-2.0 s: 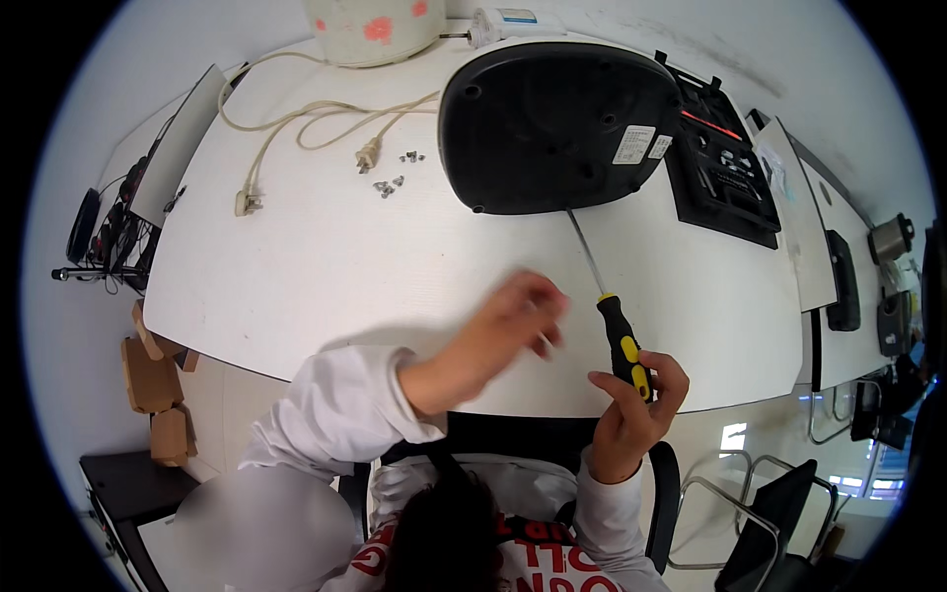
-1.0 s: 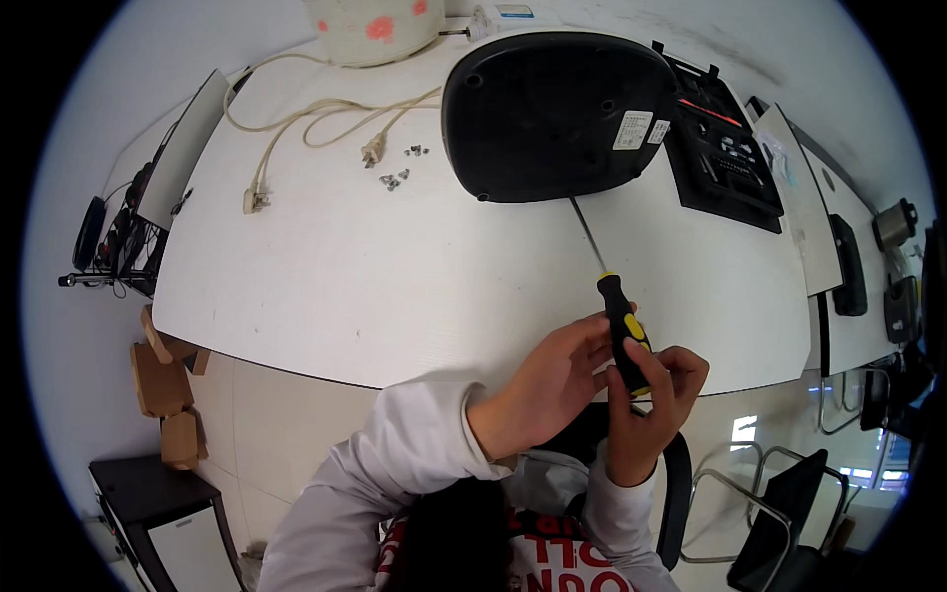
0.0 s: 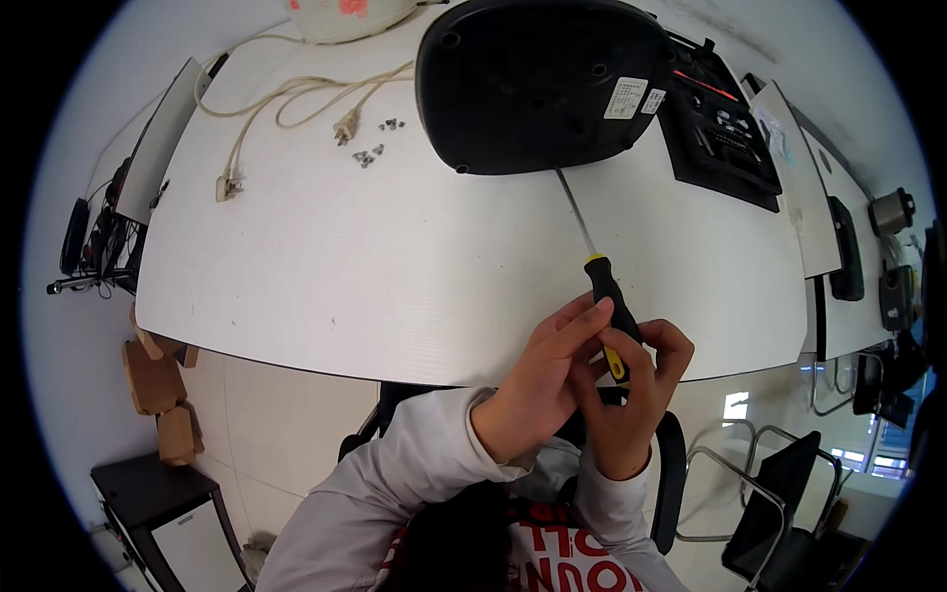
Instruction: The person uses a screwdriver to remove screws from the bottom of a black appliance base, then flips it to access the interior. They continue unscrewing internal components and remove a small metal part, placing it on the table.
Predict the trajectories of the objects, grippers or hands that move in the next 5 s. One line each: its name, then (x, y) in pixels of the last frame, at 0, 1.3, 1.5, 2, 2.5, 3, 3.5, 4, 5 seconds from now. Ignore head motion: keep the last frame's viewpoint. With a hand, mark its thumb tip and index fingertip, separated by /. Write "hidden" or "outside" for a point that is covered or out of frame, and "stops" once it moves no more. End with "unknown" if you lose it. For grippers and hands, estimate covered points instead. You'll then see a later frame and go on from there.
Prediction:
right hand: (596, 362)/(607, 327) (600, 362)/(634, 332) (599, 367)/(606, 340) (612, 357)/(635, 321) (582, 366)/(661, 321) (596, 361)/(632, 326) (588, 360)/(641, 323) (594, 353)/(623, 325) (595, 354)/(609, 340)

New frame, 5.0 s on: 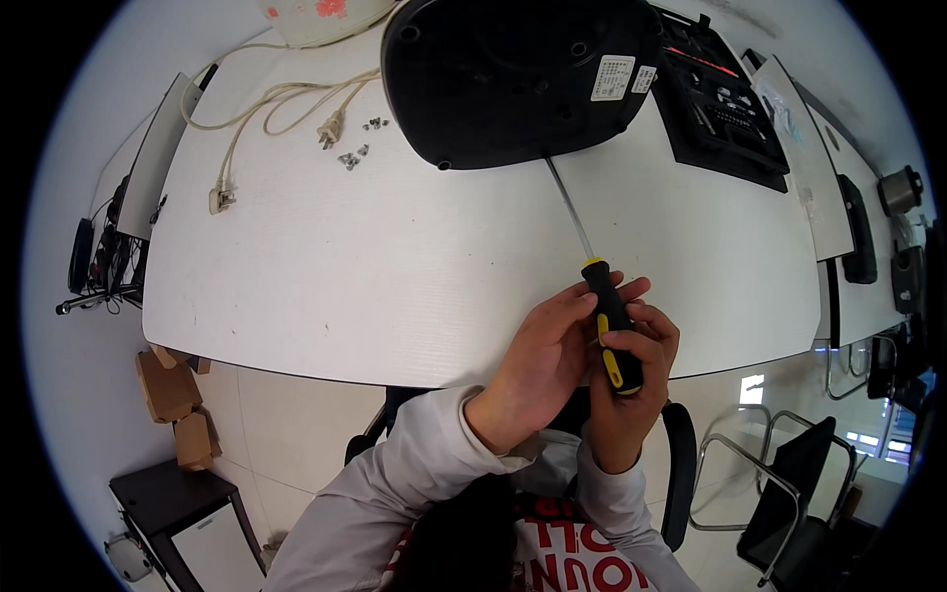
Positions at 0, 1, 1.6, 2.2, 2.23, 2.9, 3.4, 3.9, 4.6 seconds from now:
left hand: (589, 291)/(624, 280) (585, 289)/(625, 279) (596, 288)/(612, 276) (593, 283)/(609, 266) (592, 283)/(609, 267) (591, 285)/(610, 267) (589, 278)/(613, 265) (574, 278)/(586, 267) (551, 282)/(584, 264)
right hand: (595, 351)/(608, 337) (575, 362)/(623, 322) (588, 364)/(595, 346) (585, 364)/(588, 344) (584, 364)/(588, 343) (582, 364)/(585, 344) (587, 371)/(579, 347) (576, 364)/(605, 323) (571, 359)/(600, 325)

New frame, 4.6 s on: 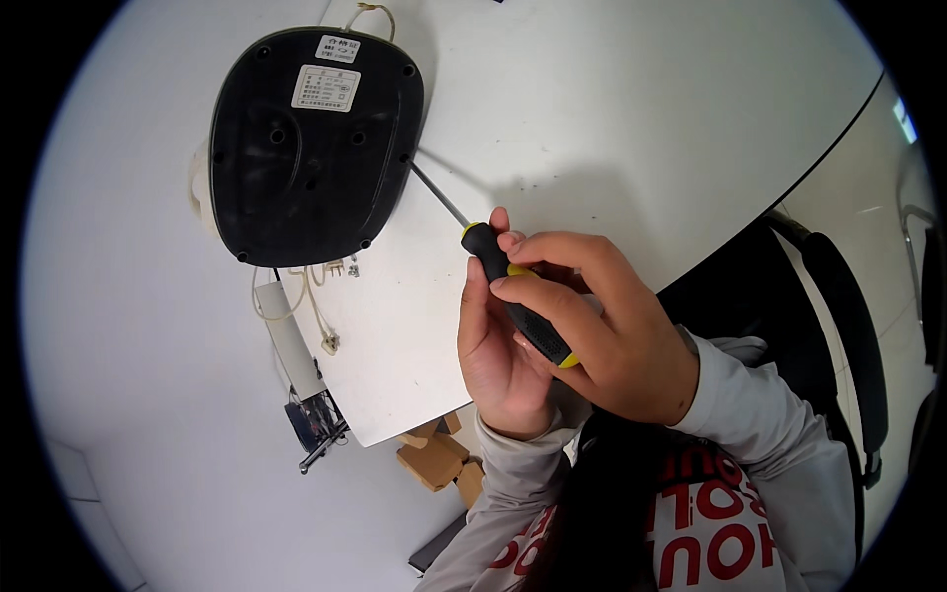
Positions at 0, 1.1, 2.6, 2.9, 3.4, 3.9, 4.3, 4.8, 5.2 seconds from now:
black and yellow screwdriver: (479, 238) (483, 234) (460, 238) (459, 242) (455, 238) (447, 249) (437, 247) (437, 257) (450, 266)
left hand: (468, 269)/(494, 217) (469, 267)/(494, 220) (459, 278)/(477, 231) (441, 281)/(465, 229) (452, 284)/(470, 224) (435, 294)/(452, 235) (430, 297)/(450, 240) (428, 298)/(448, 239) (439, 308)/(456, 253)
right hand: (538, 325)/(519, 282) (546, 319)/(524, 278) (535, 354)/(503, 339) (525, 364)/(488, 356) (524, 365)/(493, 350) (502, 376)/(489, 370) (480, 385)/(453, 377) (479, 396)/(470, 386) (482, 398)/(482, 394)

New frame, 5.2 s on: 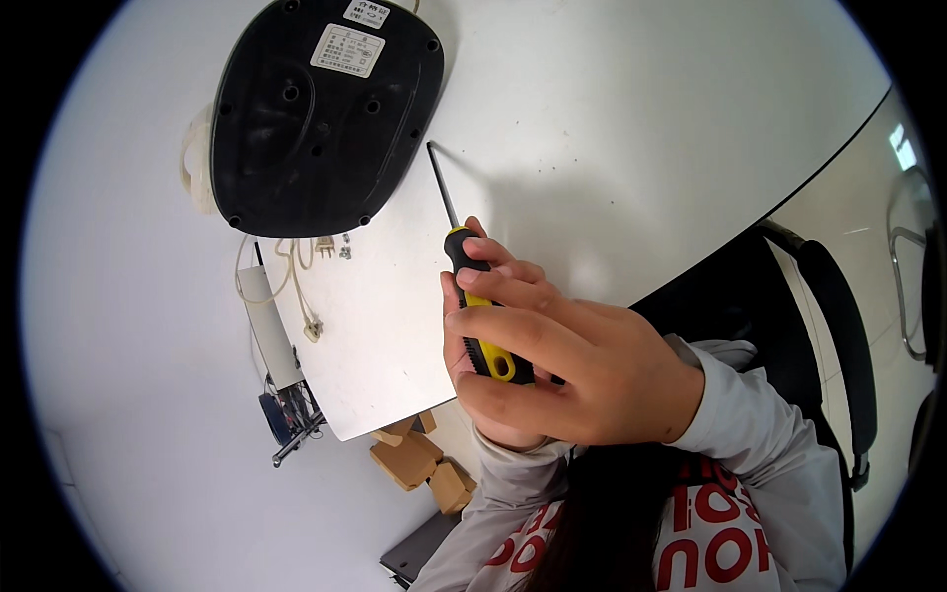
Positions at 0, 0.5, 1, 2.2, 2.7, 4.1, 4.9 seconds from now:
black and yellow screwdriver: (460, 243) (451, 236) (452, 233) (455, 234) (455, 235) (455, 231) (452, 218)
left hand: (442, 289)/(464, 232) (437, 282)/(459, 220) (439, 282)/(460, 221) (441, 274)/(458, 220) (442, 276)/(458, 220) (436, 265)/(452, 212) (427, 274)/(447, 211)
right hand: (489, 383)/(492, 377) (497, 376)/(490, 372) (490, 371)/(489, 357) (492, 373)/(489, 357) (489, 378)/(490, 363) (493, 352)/(482, 342) (507, 344)/(465, 329)

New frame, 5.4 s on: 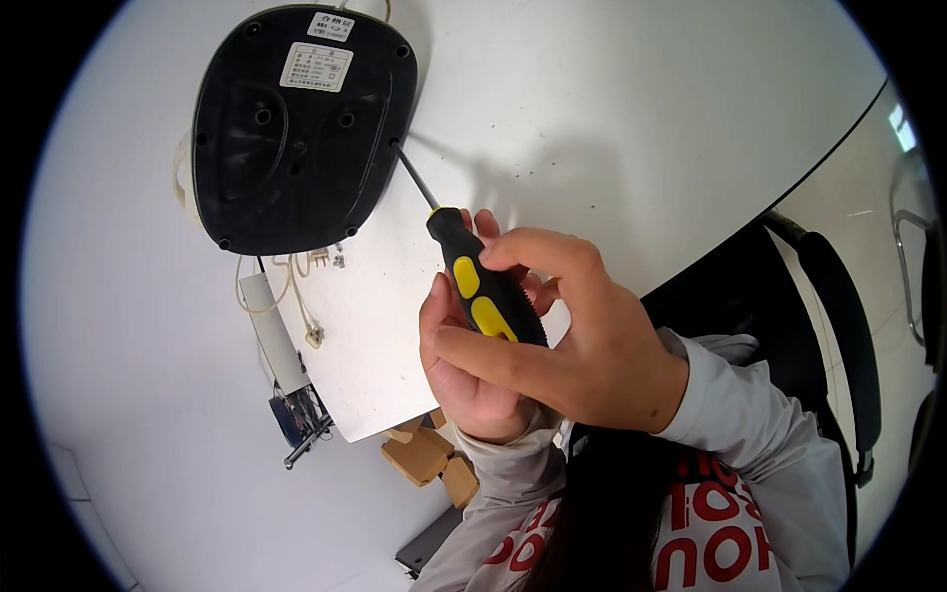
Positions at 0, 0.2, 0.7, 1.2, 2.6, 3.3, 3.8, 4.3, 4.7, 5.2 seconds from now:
black and yellow screwdriver: (445, 223) (443, 225) (451, 223) (446, 217) (464, 237) (483, 344) (460, 316) (468, 311) (486, 300) (483, 305)
small silver screw: hidden hidden hidden hidden (382, 150) (325, 294) (358, 322) (346, 352) stops
left hand: (429, 285)/(455, 225) (435, 283)/(460, 224) (441, 288)/(474, 229) (482, 319)/(473, 246) (460, 311)/(485, 245) (390, 327)/(399, 282) (343, 359)/(340, 334) (340, 362)/(337, 349) (341, 355)/(331, 347) (344, 355)/(333, 348)
right hand: (498, 350)/(462, 341) (497, 344)/(466, 330) (511, 333)/(493, 326) (501, 324)/(483, 313) (540, 341)/(511, 340) (559, 449)/(595, 420) (504, 376)/(526, 286) (521, 351)/(518, 270) (539, 347)/(554, 262) (534, 353)/(550, 266)

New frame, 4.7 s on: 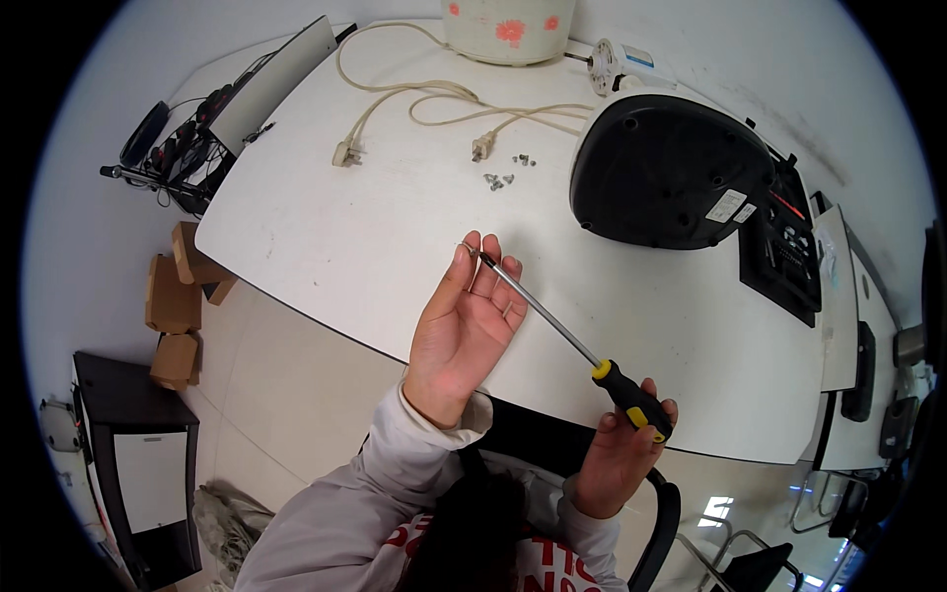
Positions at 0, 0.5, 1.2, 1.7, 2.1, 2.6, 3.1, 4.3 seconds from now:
black and yellow screwdriver: (605, 373) (601, 373) (598, 371) (589, 372) (563, 379) (558, 383) (579, 377) (610, 388)
small silver screw: (471, 249) (471, 251) (465, 247) (463, 246) (443, 241) (445, 241) (457, 247) (480, 259)
left hand: (459, 252)/(469, 238) (456, 254)/(469, 241) (453, 254)/(466, 239) (450, 251)/(463, 240) (438, 248)/(448, 241) (439, 248)/(448, 245) (448, 252)/(459, 250) (467, 266)/(478, 255)
right hand: (655, 433)/(666, 401) (651, 434)/(666, 402) (645, 435)/(664, 402) (622, 437)/(656, 416) (572, 452)/(621, 441) (565, 455)/(589, 456) (618, 452)/(635, 407) (684, 444)/(652, 406)

